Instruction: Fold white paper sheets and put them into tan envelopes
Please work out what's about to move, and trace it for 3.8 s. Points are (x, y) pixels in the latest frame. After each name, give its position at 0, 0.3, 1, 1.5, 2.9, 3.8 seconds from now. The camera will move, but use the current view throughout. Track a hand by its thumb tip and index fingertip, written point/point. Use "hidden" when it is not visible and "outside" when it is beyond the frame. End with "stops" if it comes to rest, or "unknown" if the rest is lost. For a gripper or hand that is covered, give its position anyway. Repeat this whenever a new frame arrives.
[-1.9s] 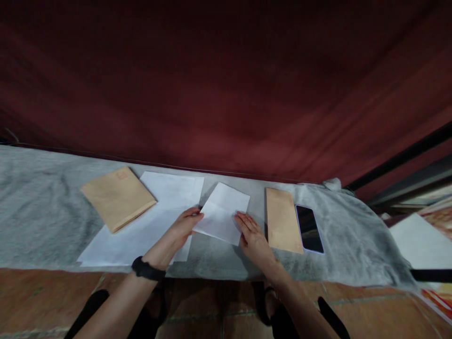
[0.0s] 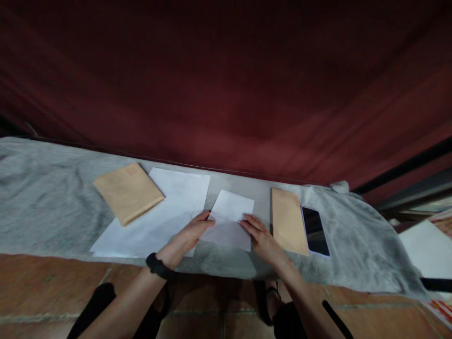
folded white paper sheet: (229, 220) (231, 217) (235, 212) (233, 214) stops
left hand: (216, 224)/(217, 217) (214, 216)/(212, 216) (221, 218)/(218, 222) (217, 218)/(217, 216) (240, 228)/(246, 210) (226, 218)/(220, 202)
right hand: (256, 237)/(240, 221) (251, 236)/(239, 227) (249, 223)/(246, 224) (250, 224)/(251, 213) (236, 215)/(236, 205) (240, 222)/(249, 208)

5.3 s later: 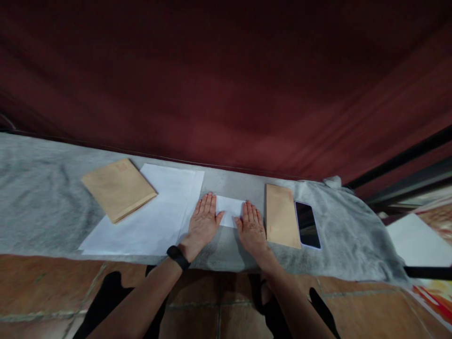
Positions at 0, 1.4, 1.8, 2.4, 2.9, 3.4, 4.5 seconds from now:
folded white paper sheet: (228, 211) (226, 211) (225, 210) (227, 211) (227, 210) (225, 210) (233, 196)
left hand: (220, 212)/(214, 197) (214, 212)/(207, 198) (234, 222)/(234, 207) (221, 219)/(216, 202) (216, 218)/(212, 202) (226, 225)/(230, 209) (215, 205)/(208, 186)
right hand: (238, 219)/(244, 205) (237, 222)/(243, 207) (240, 223)/(243, 207) (239, 222)/(244, 207) (241, 222)/(245, 207) (228, 224)/(232, 208) (241, 210)/(233, 205)

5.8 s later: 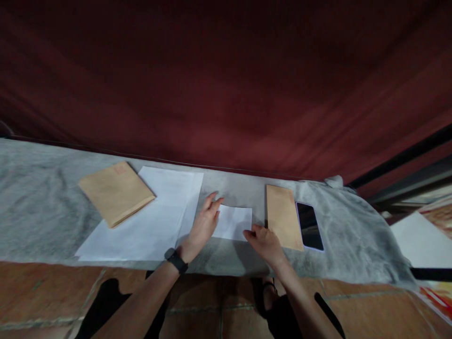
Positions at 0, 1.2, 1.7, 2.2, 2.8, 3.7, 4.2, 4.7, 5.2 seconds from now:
left hand: (214, 211)/(224, 199) (222, 228)/(219, 210) (231, 244)/(233, 224) (228, 241)/(223, 220) (221, 227)/(228, 209) (223, 232)/(218, 212) (209, 237)/(223, 224) (213, 209)/(212, 213) (215, 221)/(210, 200)
right hand: (247, 232)/(250, 237) (235, 227)/(243, 211) (235, 228)/(244, 211) (238, 227)/(249, 214) (225, 227)/(228, 213) (239, 227)/(248, 212) (235, 242)/(240, 217) (248, 221)/(244, 214) (250, 216)/(249, 209)

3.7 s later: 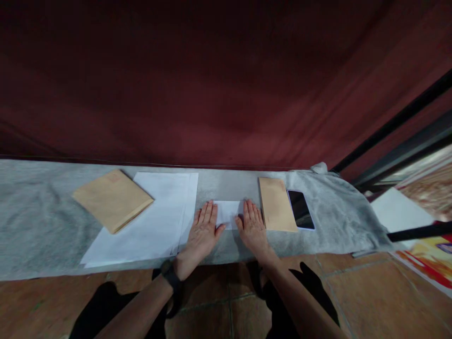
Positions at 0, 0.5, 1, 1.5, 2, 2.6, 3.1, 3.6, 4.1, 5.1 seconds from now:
left hand: (223, 225)/(216, 208) (210, 232)/(222, 218) (211, 204)/(210, 208) (214, 216)/(207, 197) (215, 221)/(218, 209) (225, 228)/(218, 208) (234, 240)/(233, 219) (234, 241)/(232, 221) (226, 236)/(219, 215) (207, 229)/(219, 214)
right hand: (237, 219)/(244, 204) (235, 233)/(237, 210) (245, 211)/(241, 206) (246, 207)/(245, 202) (235, 213)/(232, 202) (232, 220)/(237, 205) (236, 218)/(237, 204) (231, 224)/(234, 207) (235, 223)/(240, 206) unknown

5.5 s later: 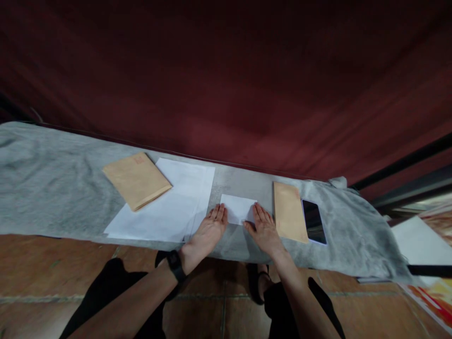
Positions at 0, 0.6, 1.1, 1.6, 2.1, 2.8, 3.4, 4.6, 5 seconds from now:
folded white paper sheet: (238, 211) (239, 211) (239, 211) (239, 210) (236, 202) (237, 209) stops
left hand: (217, 224)/(231, 211) (222, 225)/(233, 215) (221, 219)/(237, 208) (226, 207)/(229, 208) (221, 197)/(216, 199) (222, 213)/(218, 210) (217, 218)/(218, 213) (245, 212)/(240, 198) (234, 206)/(229, 193)
right hand: (246, 223)/(253, 206) (244, 225)/(253, 206) (244, 225)/(252, 207) (249, 217)/(261, 198) (261, 207)/(263, 198) (262, 208)/(262, 196) (237, 214)/(243, 200) (246, 213)/(252, 201) (244, 213)/(255, 201)

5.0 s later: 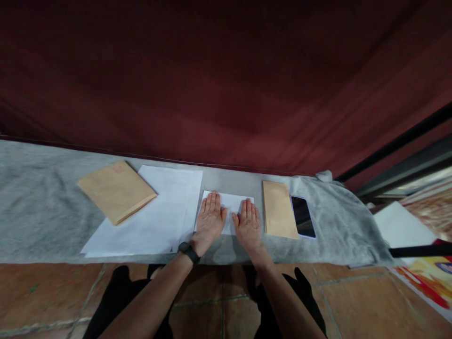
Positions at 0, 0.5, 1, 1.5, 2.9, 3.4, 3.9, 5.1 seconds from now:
folded white paper sheet: (227, 213) (227, 214) (226, 212) (227, 213) (224, 213) (237, 213) (242, 217) (231, 215)
left hand: (224, 210)/(218, 196) (217, 212)/(209, 198) (223, 225)/(228, 208) (219, 222)/(214, 206) (208, 204)/(205, 192) (219, 198)/(228, 204) (232, 211)/(231, 208) (232, 232)/(238, 222)
right hand: (235, 215)/(245, 203) (237, 217)/(249, 203) (226, 223)/(228, 207) (234, 222)/(243, 207) (231, 213)/(234, 200) (249, 204)/(246, 197) unknown

